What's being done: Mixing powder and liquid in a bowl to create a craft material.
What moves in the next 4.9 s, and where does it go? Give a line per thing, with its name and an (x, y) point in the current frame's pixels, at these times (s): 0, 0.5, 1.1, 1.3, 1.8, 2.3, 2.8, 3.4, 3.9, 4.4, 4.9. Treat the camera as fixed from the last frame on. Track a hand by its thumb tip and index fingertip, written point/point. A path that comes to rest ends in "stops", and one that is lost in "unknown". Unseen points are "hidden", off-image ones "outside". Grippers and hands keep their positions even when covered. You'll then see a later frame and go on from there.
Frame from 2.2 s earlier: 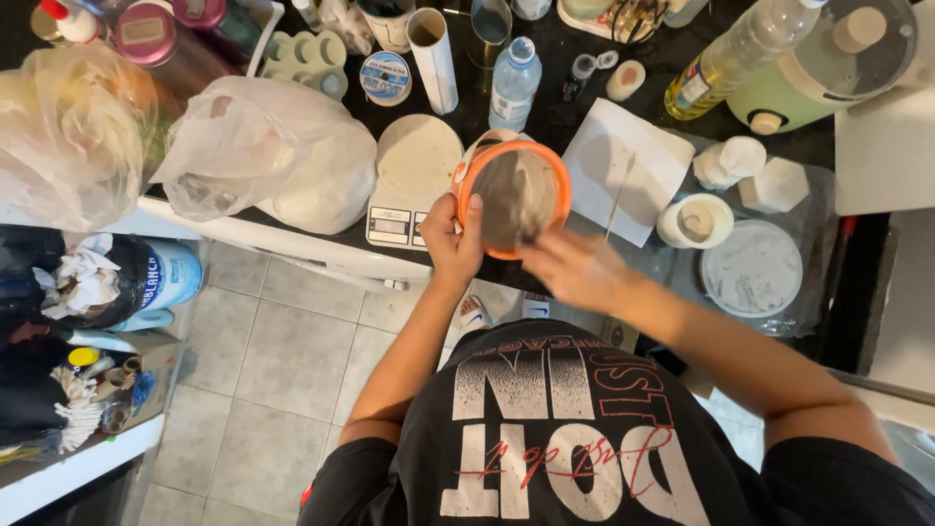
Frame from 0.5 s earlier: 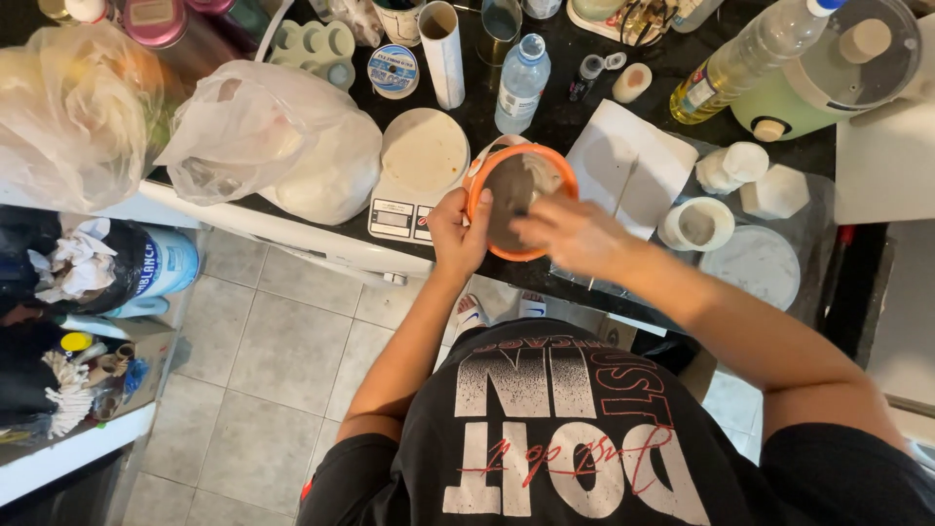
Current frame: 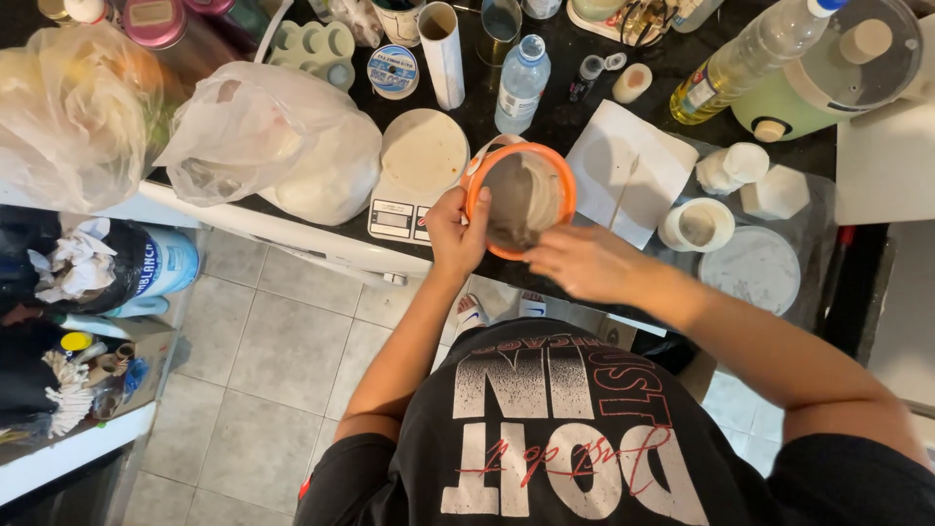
spoon with dark blue handle: (527, 241) (548, 200) (562, 226) (515, 208) (530, 251) (518, 255) (530, 248) (530, 222) (577, 228) (551, 220) (563, 219)
left hand: (484, 192)/(472, 221) (497, 198)/(485, 221) (470, 190)/(465, 218) (466, 185)/(460, 216) (467, 181)/(455, 210) (482, 184)/(462, 214) (488, 181)/(461, 210) (486, 175)/(463, 207) (487, 181)/(465, 211) (497, 184)/(473, 213) (494, 184)/(472, 215)
right hand: (534, 266)/(529, 261) (551, 228)/(543, 217) (549, 226)/(543, 214) (521, 225)/(512, 219) (557, 278)/(530, 274) (544, 277)/(522, 271) (548, 274)/(532, 263) (543, 255)/(527, 237) (565, 244)/(553, 237) (543, 231)/(534, 223) (558, 224)/(548, 217)

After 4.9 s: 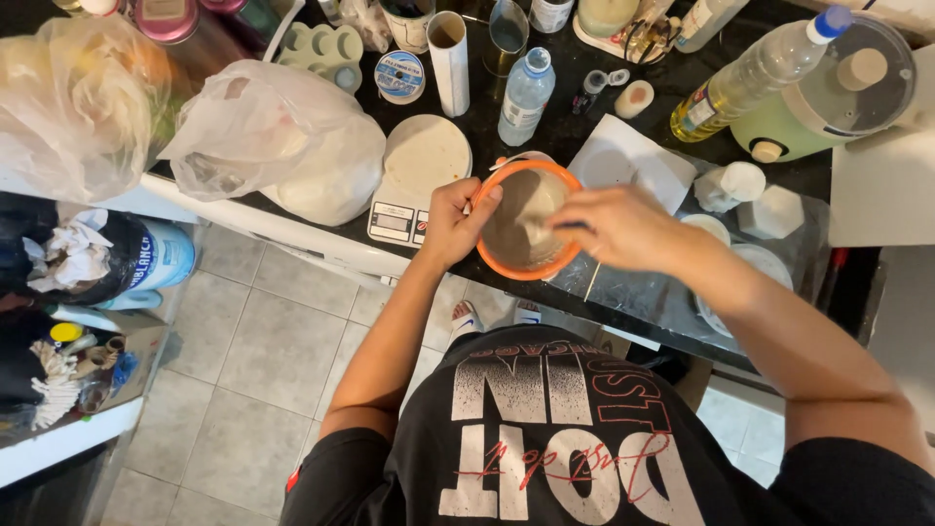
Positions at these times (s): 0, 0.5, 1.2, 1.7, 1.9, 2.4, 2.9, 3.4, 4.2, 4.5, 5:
small orange bucket: (527, 218) (529, 215) (526, 190) (519, 197) (515, 200) (523, 210) (526, 215) (521, 216) (513, 213) stops
spoon with dark blue handle: (564, 225) (566, 231) (562, 219) (562, 203) (554, 227) (580, 198) (578, 213) (563, 232) (557, 233) (551, 229) (538, 224)
left hand: (498, 188)/(475, 217) (500, 187)/(478, 217) (493, 191)/(486, 218) (475, 198)/(479, 228) (473, 201)/(479, 231) (487, 217)/(482, 240) (507, 225)/(497, 243) (504, 225)/(491, 242) (493, 223)/(483, 237) (491, 220)/(481, 235) (487, 216)/(478, 231)
right hand: (559, 230)/(550, 223) (568, 234)/(559, 228) (550, 213)/(546, 207) (549, 212)/(543, 202) (544, 227)/(537, 217) (560, 201)/(558, 194) (565, 206)/(559, 209) (555, 221)/(548, 222) (547, 222)/(542, 225) (541, 222)/(535, 221) (526, 245)/(525, 236)

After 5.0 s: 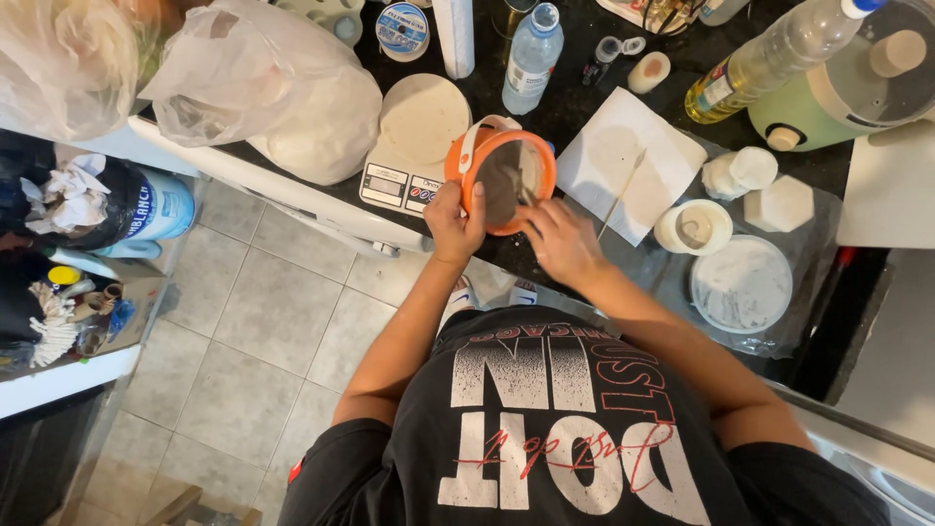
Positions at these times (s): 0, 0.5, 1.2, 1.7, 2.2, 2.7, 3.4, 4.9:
spoon with dark blue handle: (527, 197) (546, 190) hidden hidden (541, 188) stops
white plastic bag with red print: hidden hidden (221, 84) (208, 74) (223, 37) (581, 104) (600, 203) (594, 234)
translucent white plastic bag of powder: (269, 91) (269, 91) (221, 99) (204, 129) (238, 91) stops
left hand: (478, 186)/(468, 202) (459, 166)/(460, 196) (242, 156)/(223, 137) (94, 126)/(69, 108) outside (363, 305)/(354, 227) (537, 157)/(520, 156) (576, 159)/(576, 165)
right hand: (517, 220)/(516, 210) (535, 195)/(546, 183) (227, 112)/(199, 92) (178, 28)/(192, 40) outside (892, 4)/outside (553, 270)/(584, 228) (508, 242)/(566, 224)

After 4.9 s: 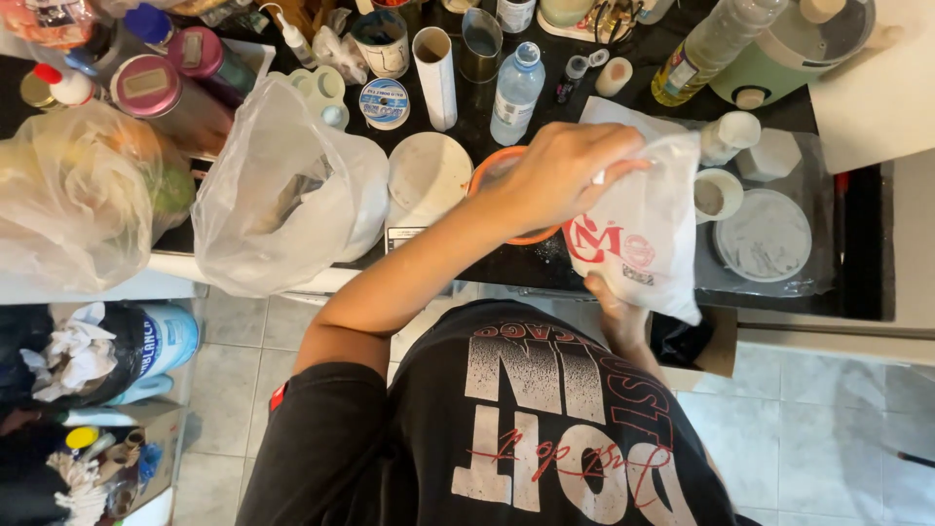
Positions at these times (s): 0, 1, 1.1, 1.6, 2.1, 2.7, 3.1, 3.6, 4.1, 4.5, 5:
spoon with dark blue handle: (570, 201) (570, 201) (570, 201) (570, 201) (570, 201) (562, 198) (530, 177) (517, 213) (534, 182) (565, 182) (544, 194)
white plastic bag with red print: (640, 226) (260, 182) (239, 173) (304, 160) (286, 187) (310, 178) stops
left hand: (637, 160)/(637, 165) (70, 74)/(79, 153) (60, 90)/(97, 110) (155, 185)/(151, 178) (220, 213)/(225, 203) (462, 226)/(460, 236) (492, 212)/(488, 223) (486, 209)/(487, 220) (488, 203)/(491, 224) (497, 206)/(504, 224) (502, 210)/(507, 226)
right hand: (568, 258)/(617, 224) (322, 237)/(317, 240) (288, 229)/(284, 232) (348, 180)/(356, 163) (331, 231)/(320, 202) (550, 200)/(557, 189) (520, 179)/(517, 173) (511, 220)/(498, 220) (531, 190)/(523, 184) (552, 182)/(558, 190) (534, 195)/(532, 191)

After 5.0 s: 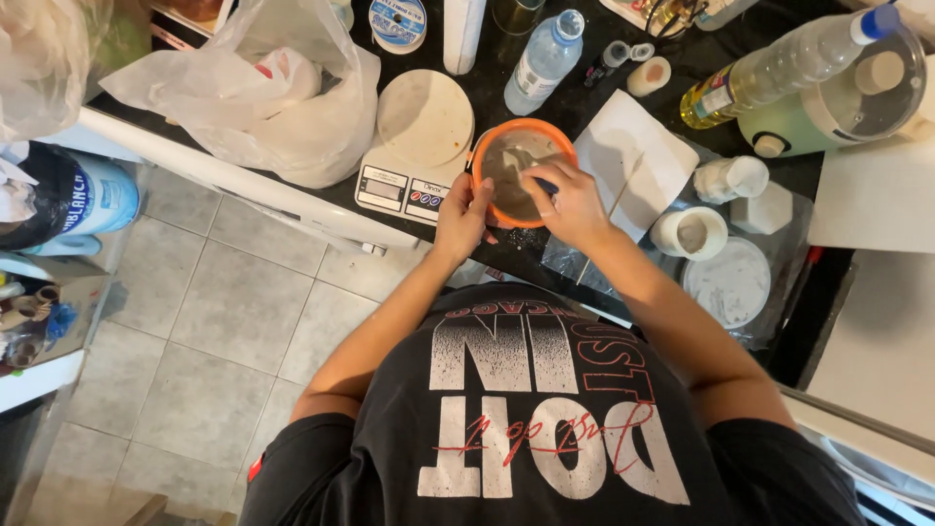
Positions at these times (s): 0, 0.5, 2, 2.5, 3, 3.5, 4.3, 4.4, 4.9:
spoon with dark blue handle: (538, 180) (527, 189) (526, 206) (530, 233) stops
small blue-tinted water bottle: (544, 64) (544, 64) (544, 64) (544, 64) (639, 60) (627, 165) stops
right hand: (527, 178)/(527, 173) (514, 190)/(511, 185) (517, 215)/(507, 208) (544, 105)/(597, 41) (590, 69)/(651, 14) (609, 192)/(590, 129) (613, 200)/(584, 145) stops

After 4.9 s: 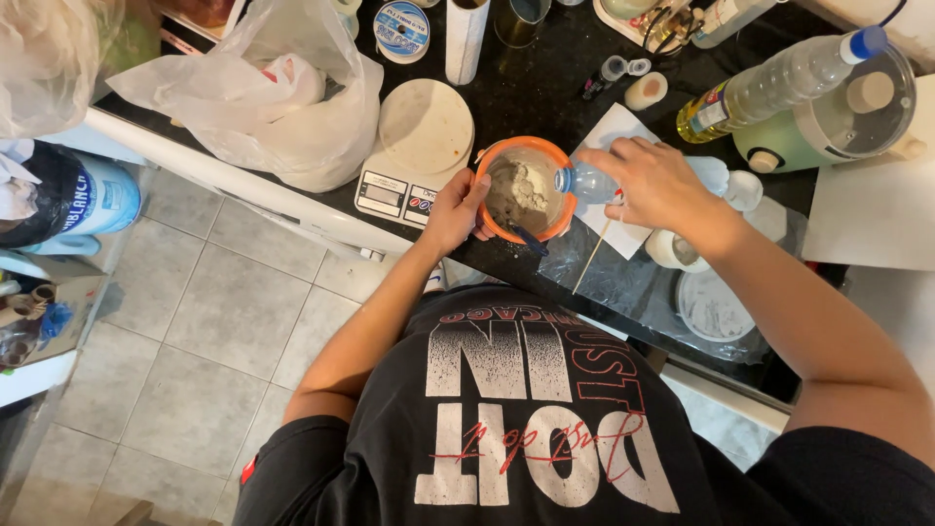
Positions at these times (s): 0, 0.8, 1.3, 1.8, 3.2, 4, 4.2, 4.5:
small orange bucket: (524, 190) (525, 189) (524, 192) (528, 194) (534, 202) (544, 206) (546, 209) (542, 202)
spoon with dark blue handle: (529, 240) (529, 240) (529, 240) (525, 220) (533, 239) (534, 213) (549, 205) (533, 219)
small blue-tinted water bottle: (625, 178) (603, 123) (557, 82) (568, 82) stops
left hand: (488, 177)/(486, 198) (487, 177)/(479, 196) (486, 177)/(476, 197) (486, 176)/(482, 197) (510, 175)/(483, 199) (522, 179)/(498, 198) stops
right hand: (611, 208)/(582, 154) (575, 158)/(599, 80) (531, 104)/(596, 40) (509, 219)/(508, 208) (517, 237)/(512, 232) (543, 240)/(540, 237) (555, 244)/(554, 241) (545, 245)/(541, 248)

